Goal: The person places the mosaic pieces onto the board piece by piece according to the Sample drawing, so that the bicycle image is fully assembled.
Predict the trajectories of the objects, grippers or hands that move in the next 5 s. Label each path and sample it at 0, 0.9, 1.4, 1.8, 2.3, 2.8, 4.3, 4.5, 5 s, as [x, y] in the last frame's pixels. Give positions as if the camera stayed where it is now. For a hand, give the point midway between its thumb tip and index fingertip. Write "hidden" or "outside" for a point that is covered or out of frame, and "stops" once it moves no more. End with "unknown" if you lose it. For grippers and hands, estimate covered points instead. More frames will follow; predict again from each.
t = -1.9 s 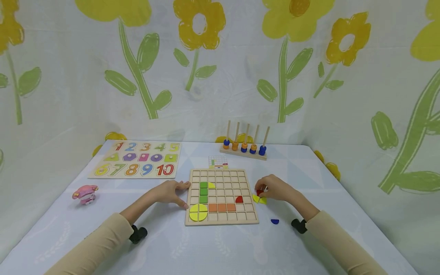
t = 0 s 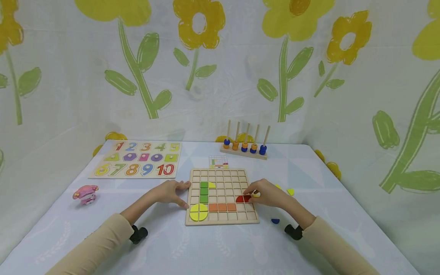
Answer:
yellow quarter-circle tile: [256, 196] [256, 196] [259, 198] [258, 200] [257, 198] [250, 199] [241, 207] stops
right hand: [245, 200] [253, 200] [255, 200] [256, 199] [258, 199] [250, 201] [244, 205] [252, 203] [265, 203]

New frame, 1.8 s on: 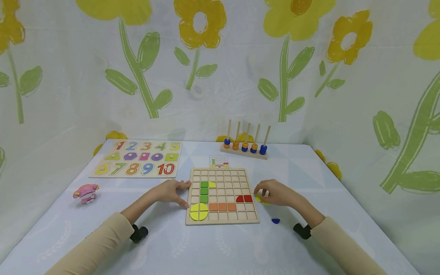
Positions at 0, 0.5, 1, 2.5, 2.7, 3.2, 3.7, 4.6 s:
yellow quarter-circle tile: [258, 199] [258, 198] [250, 199] [242, 207] stops
right hand: [257, 199] [258, 199] [251, 201] [244, 205] [252, 203] [265, 203] stops

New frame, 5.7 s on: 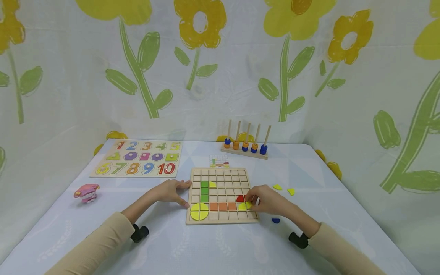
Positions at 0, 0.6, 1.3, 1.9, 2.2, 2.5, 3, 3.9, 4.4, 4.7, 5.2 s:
yellow quarter-circle tile: [278, 187] [278, 187] [278, 187] [278, 187] [278, 187] [278, 189] [271, 193] [248, 211] [243, 214] stops
right hand: [247, 207] [247, 208] [261, 198] [274, 190] [275, 190] [275, 191] [269, 195] [247, 215] [240, 218] stops

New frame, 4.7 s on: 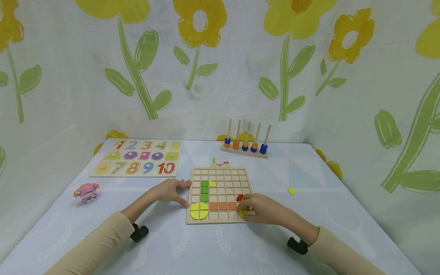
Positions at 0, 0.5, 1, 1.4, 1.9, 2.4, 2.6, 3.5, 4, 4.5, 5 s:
yellow quarter-circle tile: [291, 190] [291, 190] [291, 190] [291, 190] [291, 190] [292, 191] [291, 192] [279, 196] [266, 203] [253, 210] [251, 212]
right hand: [239, 217] [240, 216] [251, 211] [267, 206] [283, 197] [290, 194] [290, 195] [278, 198] [263, 206] [251, 213] [249, 216]

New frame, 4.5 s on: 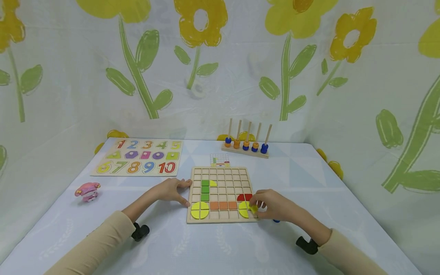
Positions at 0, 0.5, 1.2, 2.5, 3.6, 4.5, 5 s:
blue semicircle tile: [276, 221] hidden hidden [276, 219] [271, 215] [234, 209] [225, 213]
right hand: [251, 213] [249, 216] [251, 214] [276, 222] [271, 219] [233, 213] [224, 215]

